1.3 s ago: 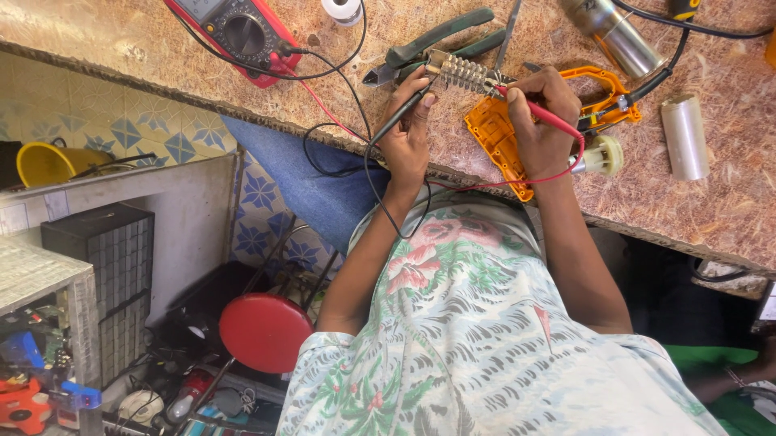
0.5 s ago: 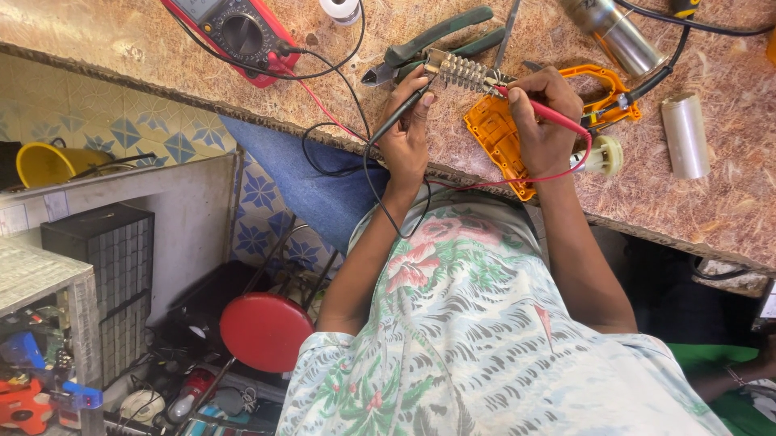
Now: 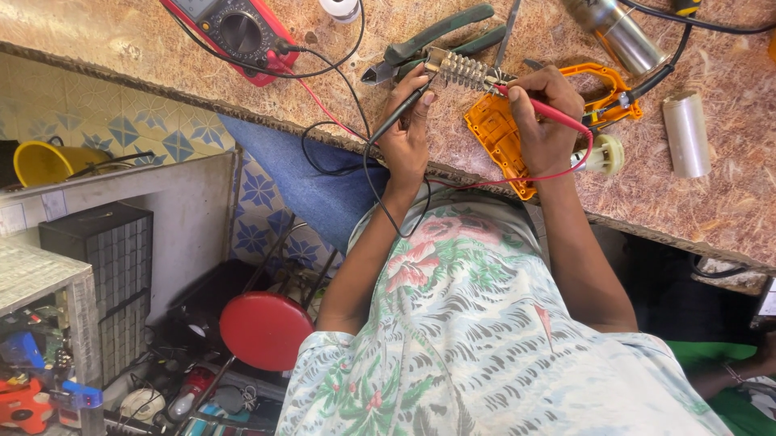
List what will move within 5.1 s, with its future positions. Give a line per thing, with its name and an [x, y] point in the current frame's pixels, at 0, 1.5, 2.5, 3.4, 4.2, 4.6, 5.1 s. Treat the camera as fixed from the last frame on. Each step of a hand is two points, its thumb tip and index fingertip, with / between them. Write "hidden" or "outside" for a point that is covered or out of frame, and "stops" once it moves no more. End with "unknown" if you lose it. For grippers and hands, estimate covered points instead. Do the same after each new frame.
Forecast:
black multimeter probe: [403, 108] [399, 109] [401, 109] [399, 112] [421, 142] [400, 127] [395, 119]
red multimeter probe: [543, 109] [543, 106] [543, 106] [546, 107] [525, 138] [531, 122] [544, 97]
left hand: [427, 96]/[428, 82] [425, 97]/[425, 81] [429, 96]/[426, 80] [427, 96]/[427, 82] [455, 131]/[453, 117] [429, 112]/[428, 97] [422, 105]/[424, 90]
right hand: [511, 84]/[511, 93] [509, 85]/[509, 89] [506, 84]/[506, 91] [514, 82]/[510, 94] [482, 122]/[485, 116] [499, 109]/[503, 99] [516, 74]/[519, 67]

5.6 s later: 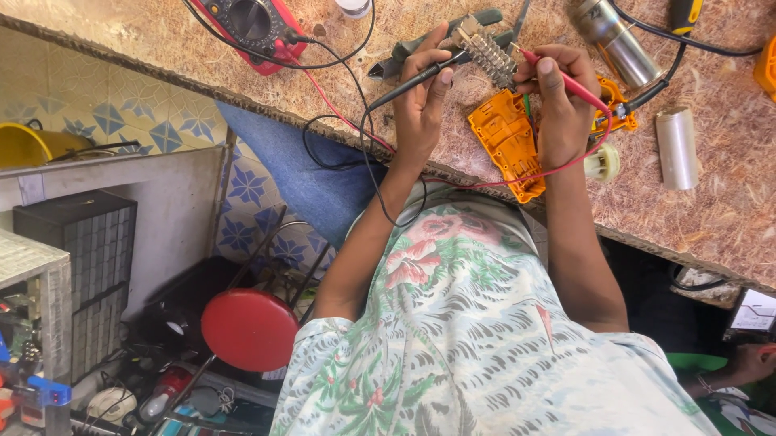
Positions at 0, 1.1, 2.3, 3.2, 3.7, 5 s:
red multimeter probe: [569, 82] [562, 81] [558, 91] [559, 99] [577, 108] [578, 100]
left hand: [449, 75]/[453, 59] [455, 68]/[463, 47] [450, 72]/[455, 56] [449, 72]/[458, 58] [448, 72]/[457, 56] [439, 72]/[447, 56]
right hand: [544, 59]/[538, 54] [538, 59]/[535, 56] [534, 65]/[532, 61] [533, 71]/[544, 66] [549, 77]/[546, 79] [564, 69]/[560, 56]

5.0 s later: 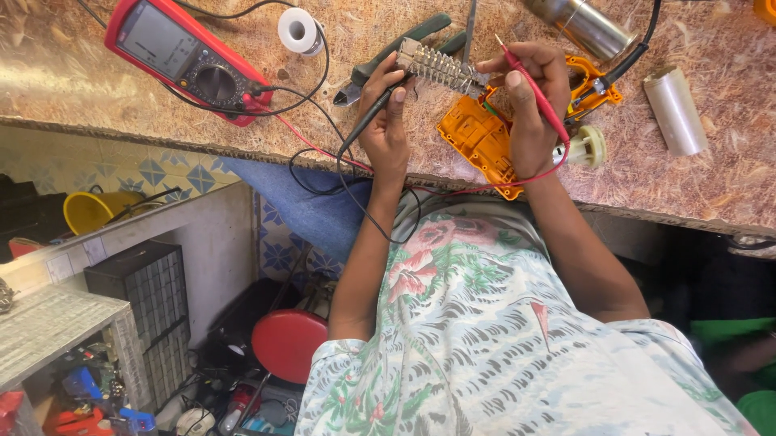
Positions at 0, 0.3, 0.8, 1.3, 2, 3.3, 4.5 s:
red multimeter probe: [537, 97] [527, 97] [529, 81] [516, 94] [509, 100] stops
right hand: [512, 71]/[511, 55] [496, 78]/[503, 60] [486, 78]/[477, 71] [475, 88]/[467, 83] [470, 90]/[465, 87] stops

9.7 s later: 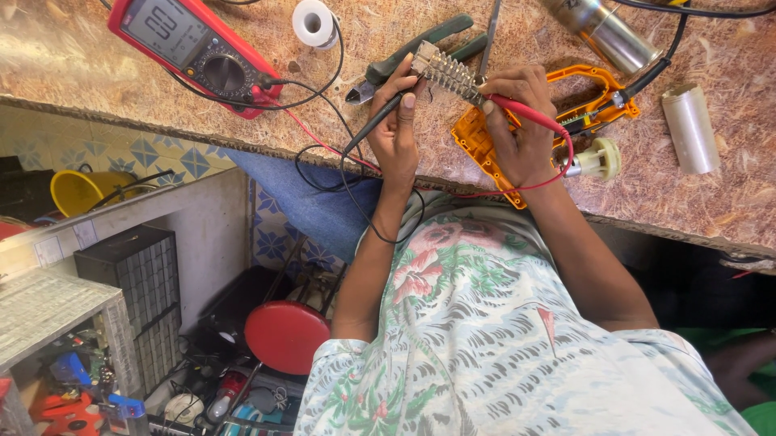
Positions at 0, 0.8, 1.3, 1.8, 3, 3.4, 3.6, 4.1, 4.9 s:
red multimeter probe: [529, 113] [528, 113] [540, 104] [559, 110] [525, 144] stops
right hand: [489, 100]/[481, 93] [488, 99]/[479, 92] [496, 96]/[490, 89] [507, 105]/[499, 101] [493, 117]/[492, 112] stops

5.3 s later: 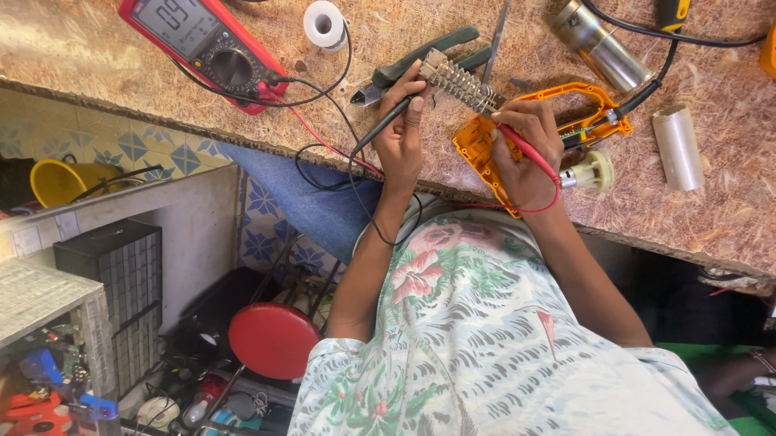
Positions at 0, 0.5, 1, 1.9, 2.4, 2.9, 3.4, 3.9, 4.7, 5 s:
black multimeter probe: [384, 121] [388, 116] [385, 109] [389, 102] [388, 121] [432, 125] [440, 110] [440, 115] [436, 110] [422, 110]
red multimeter probe: [529, 151] [531, 144] [529, 141] [545, 132] [557, 133] [563, 128] [550, 130] [531, 132] [527, 139] [532, 139]
coiled heating element: [461, 82] [462, 75] [462, 66] [467, 59] [462, 70] stops
left hand: [418, 102]/[424, 86] [422, 95]/[429, 82] [418, 89]/[425, 75] [418, 85]/[423, 71] [402, 101]/[398, 83] [444, 105]/[441, 95] [450, 93]/[457, 79] [449, 94]/[459, 83] [448, 91]/[449, 79] [417, 85]/[426, 73]
right hand: [498, 124]/[495, 119] [499, 118]/[498, 112] [499, 113]/[498, 105] [509, 108]/[507, 99] [517, 107]/[509, 105] [527, 115]/[505, 112] [508, 103]/[498, 106] [493, 107]/[492, 109] [486, 112]/[490, 110] [489, 114]/[491, 112]

